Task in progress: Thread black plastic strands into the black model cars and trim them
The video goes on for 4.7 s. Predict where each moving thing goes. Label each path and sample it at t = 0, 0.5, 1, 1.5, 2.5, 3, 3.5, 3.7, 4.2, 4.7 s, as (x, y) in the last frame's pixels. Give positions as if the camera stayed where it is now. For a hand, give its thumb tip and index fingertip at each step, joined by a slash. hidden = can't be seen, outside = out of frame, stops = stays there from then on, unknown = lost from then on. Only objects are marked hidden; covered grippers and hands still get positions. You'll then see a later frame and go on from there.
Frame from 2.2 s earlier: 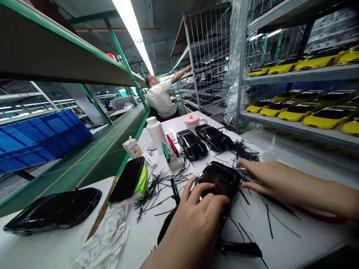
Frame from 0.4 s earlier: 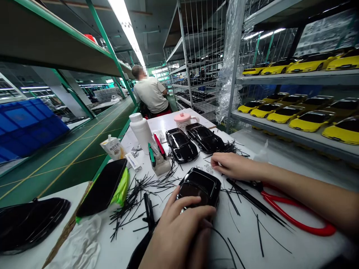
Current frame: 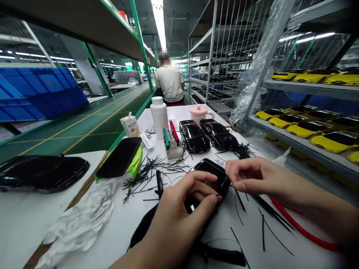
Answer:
black model car: (191, 203) (191, 203) (191, 203) (191, 203) (191, 203) (191, 203) (191, 203) (191, 203) (191, 203) (193, 216)
thin black plastic strand: (221, 197) (226, 202) (225, 201) (225, 201) (226, 202) (226, 205) (229, 209) (234, 204) (236, 208) (218, 208)
left hand: (216, 196)/(218, 183) (216, 205)/(224, 196) (217, 204)/(224, 195) (218, 205)/(224, 196) (218, 209)/(226, 199) (219, 209)/(221, 208) (215, 213)/(218, 217) (206, 209)/(214, 212) (207, 204)/(216, 211) (209, 203)/(215, 209)
right hand: (228, 184)/(234, 190) (229, 198)/(233, 204) (226, 196)/(232, 204) (226, 200)/(228, 206) (225, 199)/(228, 200) (226, 208)/(233, 214) (232, 211)/(238, 215) (241, 203)/(250, 210) (246, 209)/(252, 213) (225, 210)/(222, 216)

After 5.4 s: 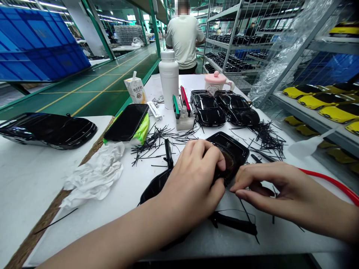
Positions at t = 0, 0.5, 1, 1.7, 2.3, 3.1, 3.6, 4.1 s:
black model car: (202, 184) (202, 185) (199, 192) (197, 197) (199, 197) (200, 195) (194, 190) (194, 190)
thin black plastic strand: (229, 188) (228, 192) (216, 193) (218, 197) (220, 197) (216, 196) (237, 193) (244, 184)
left hand: (215, 176)/(222, 174) (216, 177)/(222, 173) (213, 152)/(210, 141) (215, 153)/(214, 144) (217, 153)/(215, 145) (216, 154)/(217, 147) (228, 185)/(243, 187) (234, 188)/(234, 188)
right hand: (234, 194)/(235, 202) (233, 195)/(231, 205) (227, 197)/(218, 200) (231, 202)/(221, 201) (231, 200)/(221, 203) (227, 201)/(216, 202) (239, 198)/(237, 203) (242, 182)/(240, 187)

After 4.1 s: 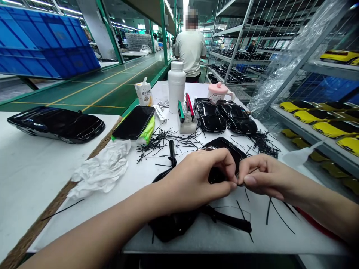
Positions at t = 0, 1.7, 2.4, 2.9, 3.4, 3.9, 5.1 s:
thin black plastic strand: (241, 182) (232, 175) (232, 174) hidden hidden hidden hidden
red-handled scissors: (303, 215) (299, 208) (288, 208) (304, 190) (292, 193) stops
translucent glue squeeze bottle: (296, 157) (296, 157) (296, 157) (296, 157) (296, 157) (312, 156) (244, 186)
left hand: (232, 186)/(233, 184) (225, 172)/(217, 177) (226, 173)/(218, 178) (228, 174)/(219, 179) (223, 169)/(214, 174) (219, 164)/(210, 167) (221, 166)/(212, 169)
right hand: (240, 181)/(238, 187) (311, 227)/(297, 195) (301, 227)/(289, 193) (321, 196)/(309, 178) (283, 154)/(287, 150) (273, 152)/(273, 149) (226, 178)/(231, 188)

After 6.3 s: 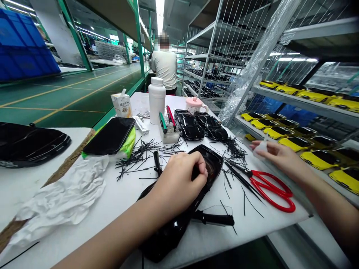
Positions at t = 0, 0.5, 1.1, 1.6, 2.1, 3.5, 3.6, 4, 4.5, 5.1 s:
thin black plastic strand: hidden hidden (220, 181) (220, 181) (220, 181) (207, 195) stops
translucent glue squeeze bottle: (261, 149) (256, 159) stops
black tweezers: (243, 182) (243, 182) (286, 172) (277, 170) (274, 168) (247, 189) (246, 189) (243, 185) stops
left hand: (203, 173)/(199, 177) (207, 180)/(208, 185) (214, 182)/(207, 186) (213, 181)/(207, 185) (213, 184)/(207, 187) (198, 168)/(199, 168) stops
right hand: (253, 150)/(251, 144) (248, 176)/(255, 172) (257, 179)/(263, 174) (244, 176)/(254, 174) (242, 176)/(250, 174) (218, 194)/(222, 192) (218, 194)/(223, 192) (218, 193)/(223, 190) (219, 193)/(224, 189) (216, 192)/(220, 192)

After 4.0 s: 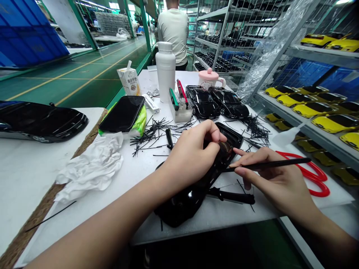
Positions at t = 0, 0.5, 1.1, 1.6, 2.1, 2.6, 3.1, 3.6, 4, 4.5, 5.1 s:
black tweezers: (268, 164) (268, 163) (269, 164) (258, 150) (270, 145) (262, 151) (262, 151) (260, 151) (322, 132) (257, 169) (257, 169)
left hand: (214, 144)/(216, 146) (216, 144)/(217, 144) (215, 144)/(216, 145) (216, 145)/(217, 146) (215, 144)/(217, 146) (215, 144)/(217, 145) (216, 143)/(218, 144) (215, 144)/(217, 145) (213, 145)/(215, 146) (213, 149)/(216, 150) (213, 156)/(218, 155)
right hand: (236, 171)/(241, 168) (237, 171)/(243, 167) (234, 170)/(238, 170) (225, 167)/(232, 166) (233, 159)/(241, 161) (229, 163)/(237, 166) (229, 161)/(236, 164) (227, 163)/(233, 164) (279, 130)/(288, 144) (220, 121)/(228, 123) (194, 66)/(193, 71)

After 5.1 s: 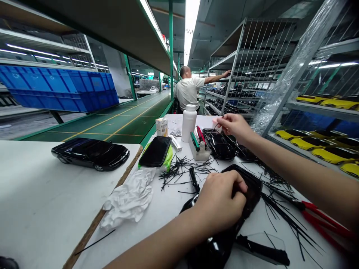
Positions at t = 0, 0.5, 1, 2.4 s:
black model car: (225, 220) (227, 220) (228, 219) (223, 198)
thin white cotton swab: (215, 127) (281, 169) (267, 194) (208, 133)
left hand: (239, 197)/(244, 196) (240, 191)/(246, 193) (241, 190)/(247, 191) (250, 230)/(248, 197)
right hand: (214, 120)/(214, 122) (286, 154)/(291, 161) (269, 189)/(273, 196) (206, 131)/(207, 131)

